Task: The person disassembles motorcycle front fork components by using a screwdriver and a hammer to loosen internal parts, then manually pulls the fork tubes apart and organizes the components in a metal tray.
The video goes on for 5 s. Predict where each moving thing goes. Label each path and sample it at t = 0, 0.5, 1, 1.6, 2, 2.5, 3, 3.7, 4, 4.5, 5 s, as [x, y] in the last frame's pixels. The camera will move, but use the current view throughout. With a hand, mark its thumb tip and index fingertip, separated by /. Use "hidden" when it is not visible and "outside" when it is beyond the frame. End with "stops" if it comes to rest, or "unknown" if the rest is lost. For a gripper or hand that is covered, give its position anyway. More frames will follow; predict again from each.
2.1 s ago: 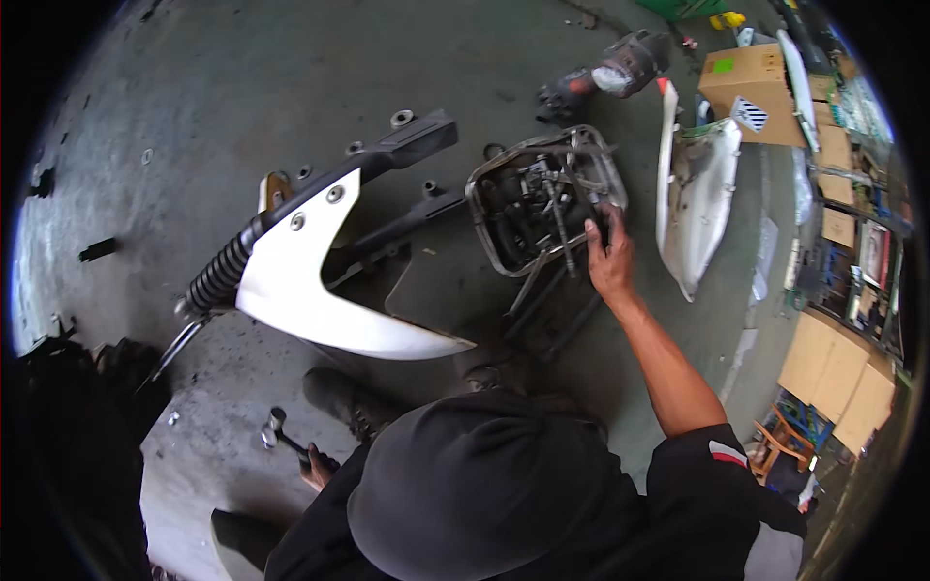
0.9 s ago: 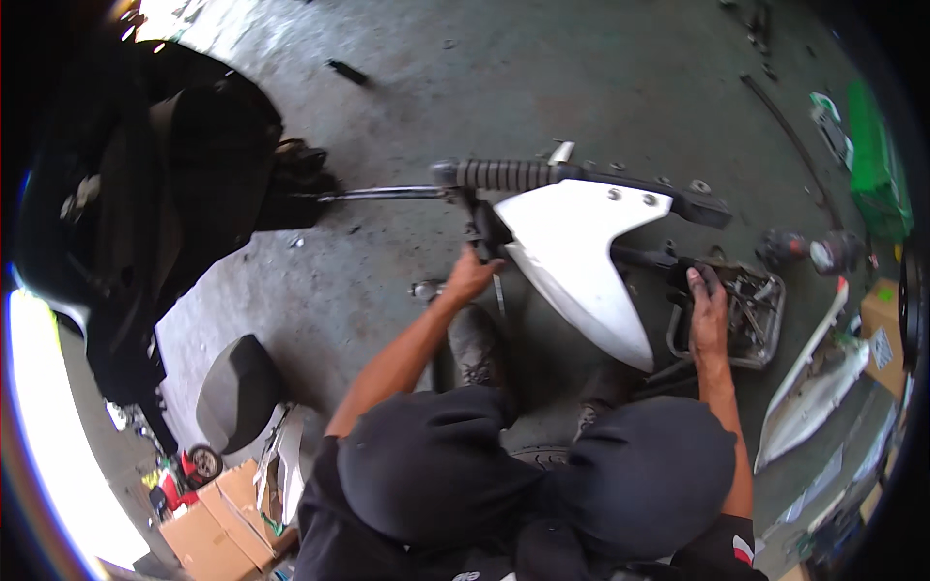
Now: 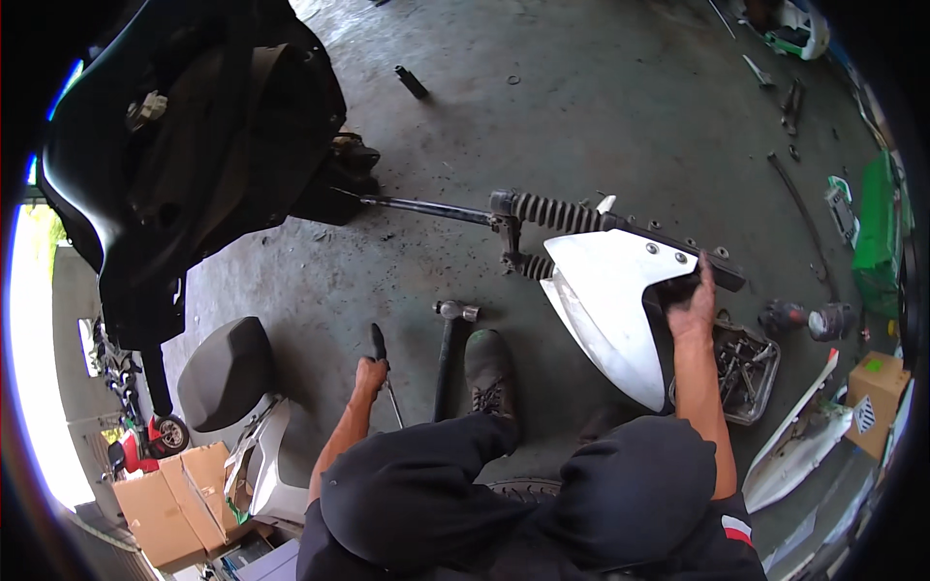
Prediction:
motorcycle front fork with white fender: [584, 247] [601, 247] [575, 163] [571, 201] [555, 199] stops
ball-peen hammer: [446, 356] [446, 356] [446, 356] [446, 356] [446, 356] [446, 356] [442, 367] [553, 367] [609, 360] [593, 374] [357, 222]
black-handled screwdriver: [384, 370] [412, 372] [412, 372] [412, 372] [412, 372] [402, 388] [420, 373] [348, 193] [346, 213] [339, 251] [356, 235]
left hand: [393, 350]/[381, 350] [528, 223]/[533, 184] [505, 206]/[494, 180] [545, 284]/[525, 243] [446, 366]/[431, 349] [460, 378]/[432, 354] [457, 387]/[431, 377] [402, 155]/[396, 158] [411, 175]/[396, 178] [363, 203]/[365, 207] [441, 186]/[426, 182]
right hand: [707, 254]/[692, 246] [696, 251]/[692, 249] [671, 120]/[664, 120] [654, 132]/[653, 136] [667, 161]/[681, 155] [546, 322]/[560, 312] [452, 374]/[458, 386] [561, 331]/[561, 340] [625, 360]/[618, 361] [613, 403]/[619, 374] [438, 219]/[378, 159]

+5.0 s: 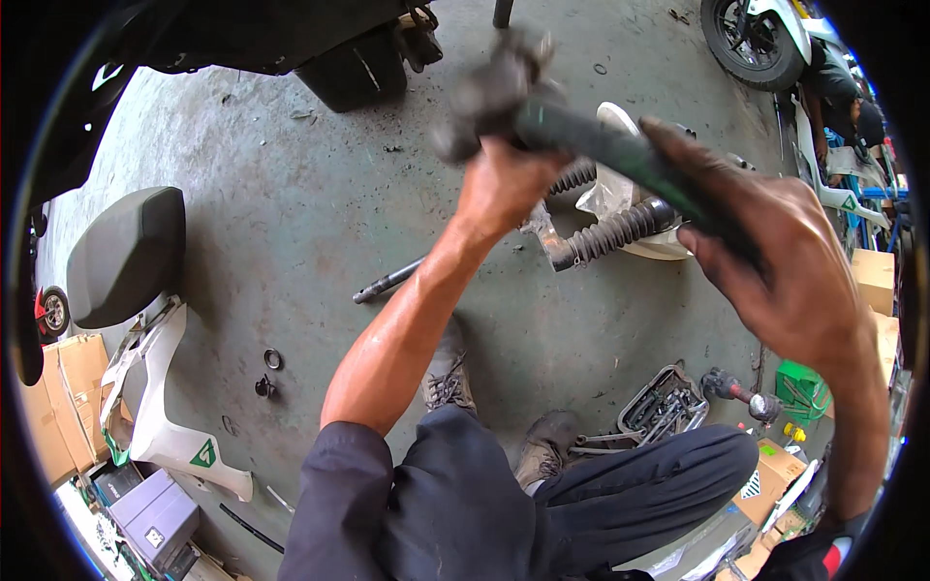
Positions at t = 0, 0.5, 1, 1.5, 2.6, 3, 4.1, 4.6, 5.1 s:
ball-peen hammer: [625, 157] [625, 138] [629, 156] [792, 297] [845, 295] [859, 294] [888, 404] [834, 312] [799, 312]
black-handled screwdriver: [511, 148] [545, 145] [530, 153] [625, 195] [704, 179] [697, 210] [707, 187] [688, 221] [681, 214]
left hand: [585, 148]/[562, 131] [591, 146]/[565, 140] [559, 137]/[539, 118] [646, 208]/[645, 165] [643, 216]/[646, 180] [639, 240]/[654, 208] [629, 203]/[627, 168] [605, 242]/[619, 205] [610, 240]/[619, 202]
right hand: [710, 231]/[690, 116] [731, 230]/[690, 133] [714, 251]/[686, 159] [778, 355]/[776, 303] unknown

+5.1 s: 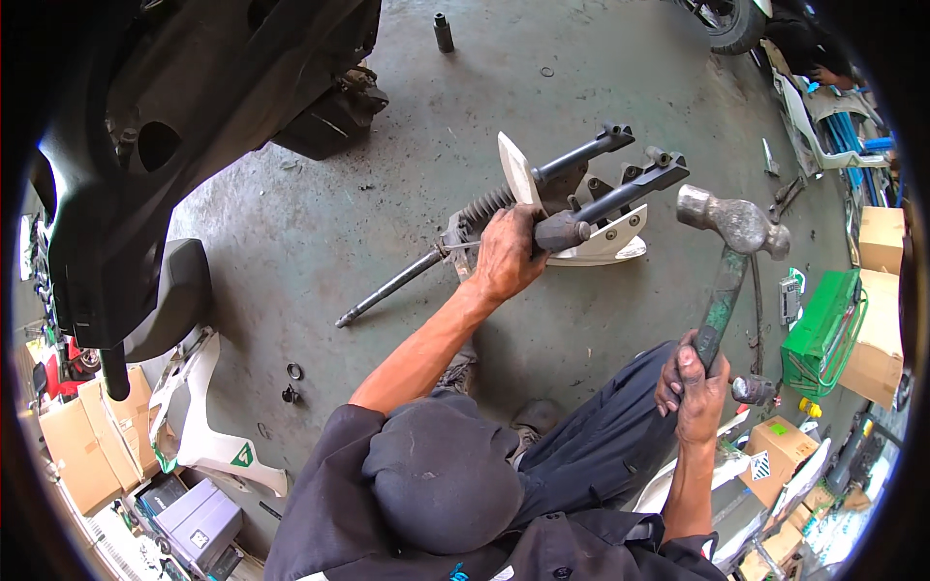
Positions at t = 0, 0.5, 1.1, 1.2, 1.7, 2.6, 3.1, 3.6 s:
motorcycle front fork with white fender: [532, 200] [532, 200] [532, 200] [532, 200] [532, 200] [532, 200] [507, 245] [512, 235]
ball-peen hammer: [721, 305] [877, 429] [756, 328] [747, 326] [744, 314] [754, 229] [696, 200] [684, 226]
black-handled screwdriver: [535, 235] [529, 215] [526, 244] [522, 244] [501, 228] [437, 213] [428, 205] [422, 167]
left hand: [542, 246]/[540, 212] [536, 229]/[525, 205] [536, 254]/[534, 228] [531, 254]/[529, 228] [522, 236]/[513, 216] [467, 210]/[452, 192] [474, 145]/[470, 170] [462, 154]/[461, 161]
right hand: [691, 348]/[681, 348] [871, 455]/[856, 454] [726, 357]/[712, 358] [715, 363]/[702, 363] [706, 361]/[692, 359] [706, 265]/[697, 267] [685, 188]/[679, 185] [686, 202]/[677, 198]

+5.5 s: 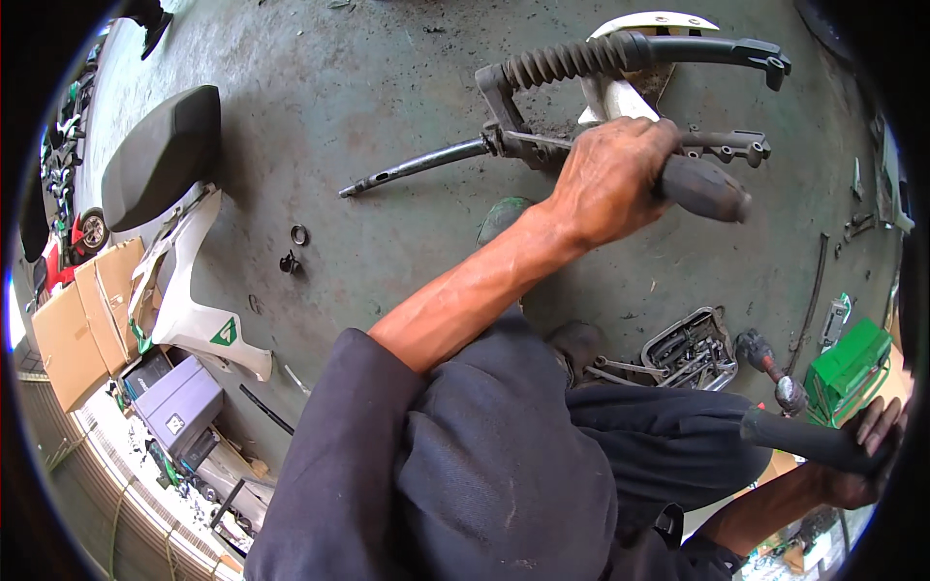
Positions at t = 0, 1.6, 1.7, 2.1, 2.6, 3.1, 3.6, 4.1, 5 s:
motorcycle front fork with white fender: [610, 94] [610, 94] [610, 94] [610, 94] [610, 94] [610, 94] [610, 94] [610, 94] [599, 120]
ball-peen hammer: [821, 443] [741, 305] [731, 312] [840, 463] [853, 379] [849, 289] [751, 274] [719, 295] [692, 269]
black-handled screwdriver: [661, 174] [605, 138] [592, 144] [627, 173] [623, 145] [520, 230] [484, 241] stops
metal bearing race ring: [491, 139] [491, 139] [491, 139] [491, 139] [491, 139] [491, 139] [407, 147] [336, 171] [323, 173]
left hand: [664, 184]/[666, 156] [627, 159]/[628, 133] [614, 162]/[619, 136] [622, 188]/[629, 160] [630, 154]/[625, 131] [538, 243]/[526, 218] [429, 158]/[413, 127] [358, 188]/[329, 159] [353, 200]/[331, 165]

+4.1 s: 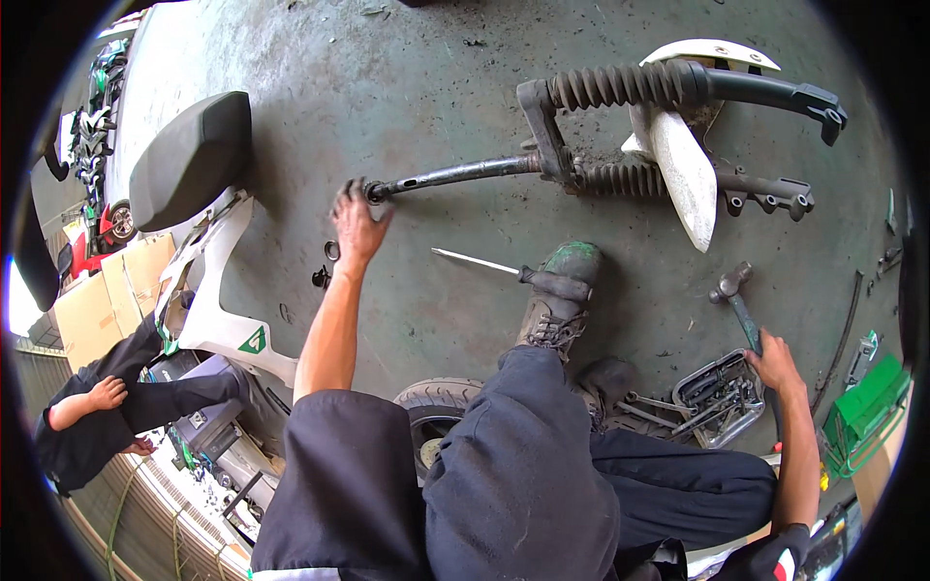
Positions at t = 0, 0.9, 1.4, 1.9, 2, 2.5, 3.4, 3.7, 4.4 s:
motorcycle front fork with white fender: [657, 131] [649, 154] [641, 164] [640, 182] [638, 181] [643, 217] stops
metal bearing race ring: [369, 192] [356, 196] [349, 191] [351, 203] [351, 204] [354, 213] [328, 250] [330, 247] [308, 316]
dark bearing ring: [379, 192] [372, 193] [369, 193] [369, 193] [369, 193] [369, 193] [327, 232] [328, 233] [304, 316]
left hand: [392, 207]/[362, 176] [386, 219]/[364, 183] [362, 210]/[338, 185] [364, 214]/[352, 196] [367, 218]/[353, 200] [368, 216]/[351, 201] [330, 247]/[315, 239] [342, 250]/[325, 227] [413, 290]/[388, 262]
right hand: [750, 356]/[765, 329] [602, 119]/[582, 66] [648, 176]/[634, 115] [652, 199]/[643, 143] [652, 201]/[643, 144] [657, 251]/[649, 195] unknown

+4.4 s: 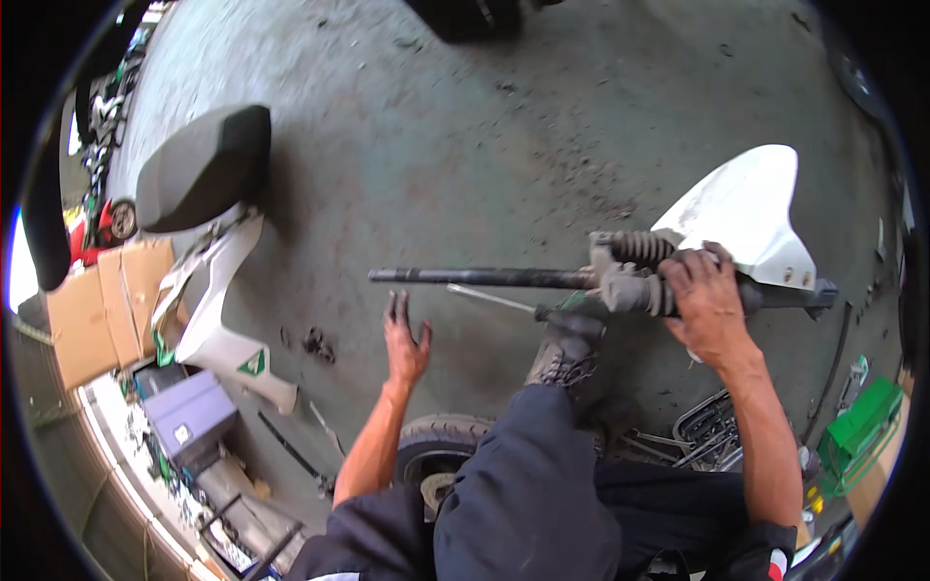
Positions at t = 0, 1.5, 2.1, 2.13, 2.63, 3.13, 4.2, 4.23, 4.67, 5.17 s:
motorcycle front fork with white fender: [661, 269] [683, 306] [693, 301] [696, 297] [716, 311] [726, 316] stops
left hand: [430, 323]/[407, 293] [571, 314]/[585, 332] [555, 268]/[550, 244] [573, 269]/[569, 239] [675, 296]/[687, 253] [579, 314]/[582, 258] [538, 415]/[531, 387] [530, 420]/[525, 393] [474, 315]/[476, 297] [458, 150]/[463, 116]
right hand: [671, 318]/[669, 266] [777, 321]/[792, 289] [797, 454]/[814, 438] [799, 458]/[814, 444] [777, 481]/[811, 440] [721, 471]/[747, 429] [604, 374]/[620, 349] [596, 375]/[616, 350] [546, 302]/[570, 261] [762, 273]/[768, 273]

